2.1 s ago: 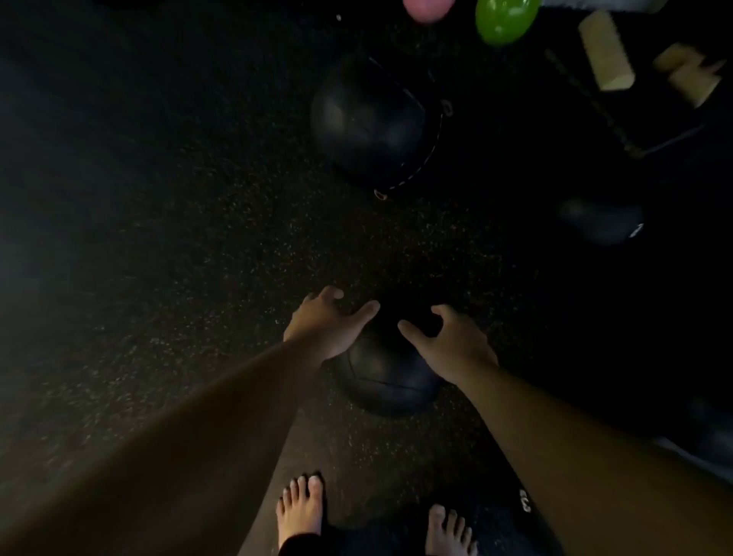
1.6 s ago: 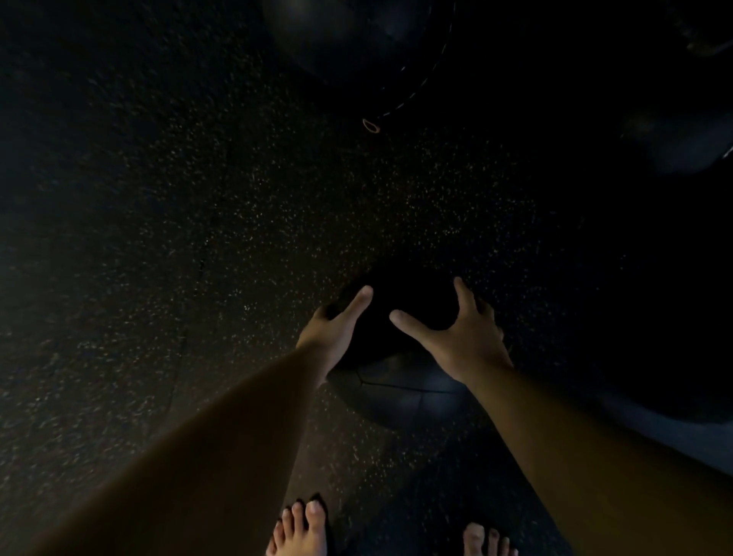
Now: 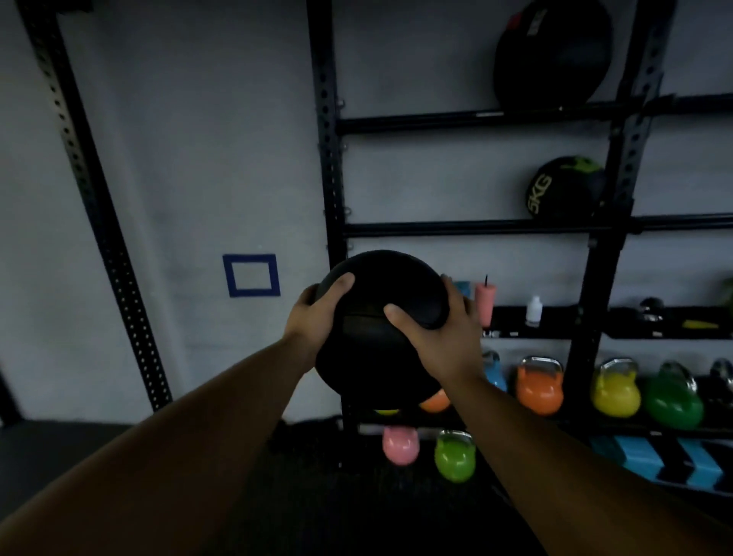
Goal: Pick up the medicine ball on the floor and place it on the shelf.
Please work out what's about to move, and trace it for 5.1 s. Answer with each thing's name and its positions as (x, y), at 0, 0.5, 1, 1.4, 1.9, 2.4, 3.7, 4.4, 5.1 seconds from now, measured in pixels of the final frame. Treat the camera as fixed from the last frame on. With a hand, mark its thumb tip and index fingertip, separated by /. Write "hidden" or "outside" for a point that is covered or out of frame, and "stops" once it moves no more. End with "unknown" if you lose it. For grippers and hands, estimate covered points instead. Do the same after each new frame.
plain black medicine ball: (381, 329) (363, 232) (377, 203) stops
large black stitched medicine ball: outside outside outside outside outside outside outside outside (401, 511)
left hand: (353, 270)/(341, 281) (342, 194)/(336, 205) (366, 171)/(353, 178) (381, 178)/(364, 172) (385, 197)/(369, 180) (370, 253)/(361, 257) (390, 517)/(378, 512) (371, 536)/(365, 552) (378, 457)/(376, 463)
right hand: (392, 303)/(441, 268) (366, 214)/(407, 193) (380, 189)/(413, 178) (390, 184)/(407, 180) (393, 191)/(404, 187) (389, 243)/(396, 240) (414, 553)/outside outside (408, 486)/(443, 487)

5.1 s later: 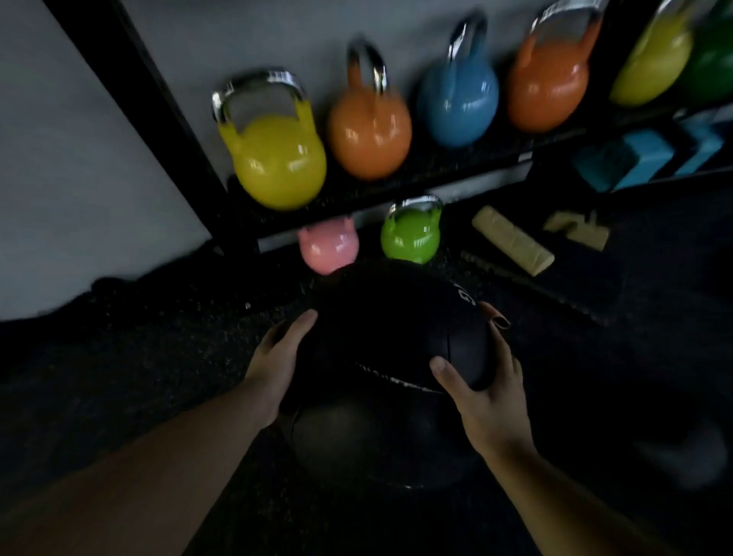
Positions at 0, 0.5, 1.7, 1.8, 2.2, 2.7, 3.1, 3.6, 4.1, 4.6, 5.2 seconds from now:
large black stitched medicine ball: (389, 374) outside hidden hidden outside outside stops

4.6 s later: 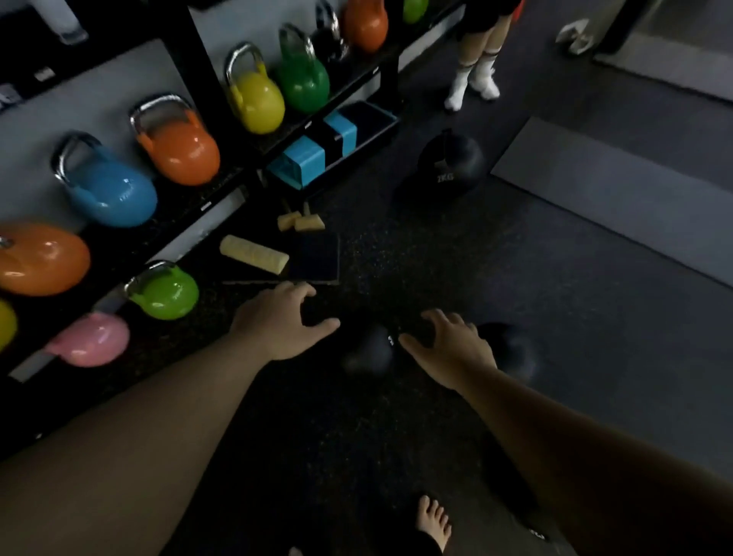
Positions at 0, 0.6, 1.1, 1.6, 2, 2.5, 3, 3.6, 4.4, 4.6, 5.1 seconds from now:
small black textured medicine ball: (364, 347) (364, 347) (365, 345) (345, 313) (245, 147) hidden hidden outside outside outside outside
left hand: (340, 319)/(315, 293) (355, 329)/(339, 325) (365, 324)/(344, 322) (346, 297)/(327, 290) (232, 109)/(209, 107) unknown
right hand: (400, 334)/(422, 311) (368, 339)/(391, 325) (354, 344)/(381, 317) (339, 320)/(365, 285) (225, 160)/(277, 84) unknown

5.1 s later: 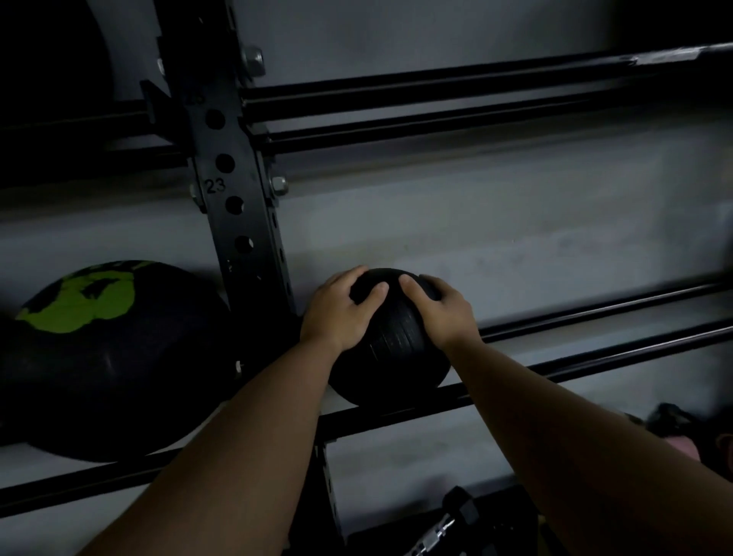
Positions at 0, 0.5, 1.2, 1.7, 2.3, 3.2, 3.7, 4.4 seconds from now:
left hand: (385, 282)/(369, 271) (370, 340)/(362, 321) unknown
right hand: (404, 276)/(415, 277) (445, 332)/(479, 319) unknown

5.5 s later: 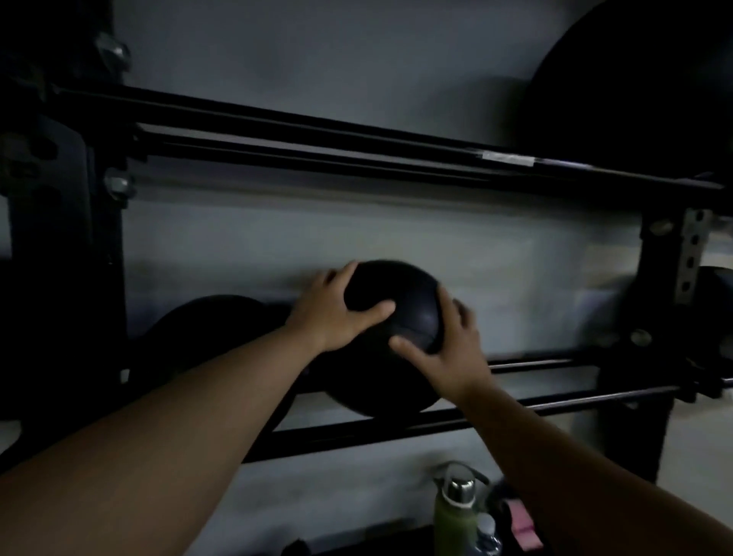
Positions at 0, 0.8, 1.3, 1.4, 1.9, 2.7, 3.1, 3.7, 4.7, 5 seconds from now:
left hand: (395, 299)/(352, 262) outside/(485, 505) unknown
right hand: (396, 333)/(441, 281) outside/(654, 486) outside outside unknown

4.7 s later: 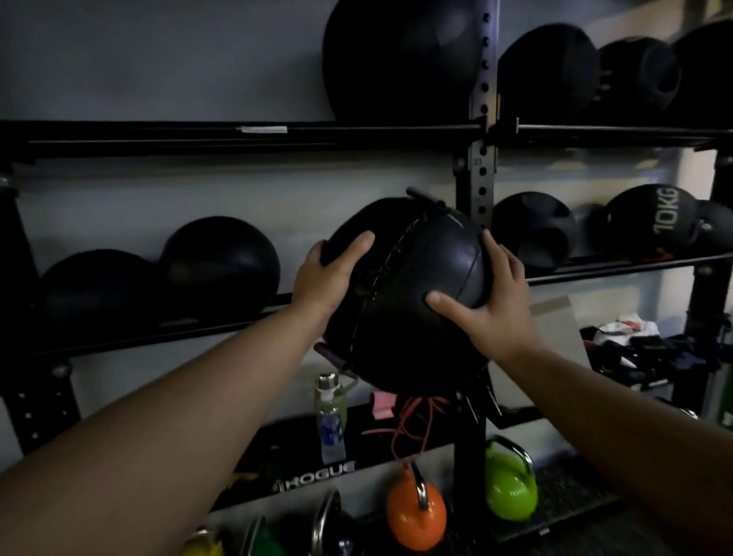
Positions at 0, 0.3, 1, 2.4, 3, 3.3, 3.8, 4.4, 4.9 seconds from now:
black laced 2KG medicine ball: (407, 296) (343, 215) (359, 239) hidden hidden hidden hidden hidden hidden
left hand: (370, 229)/(350, 239) (323, 175)/(311, 182) (353, 262)/(310, 226) unknown
right hand: (428, 289)/(479, 226) (368, 218)/(411, 175) (374, 246)/(395, 222) unknown

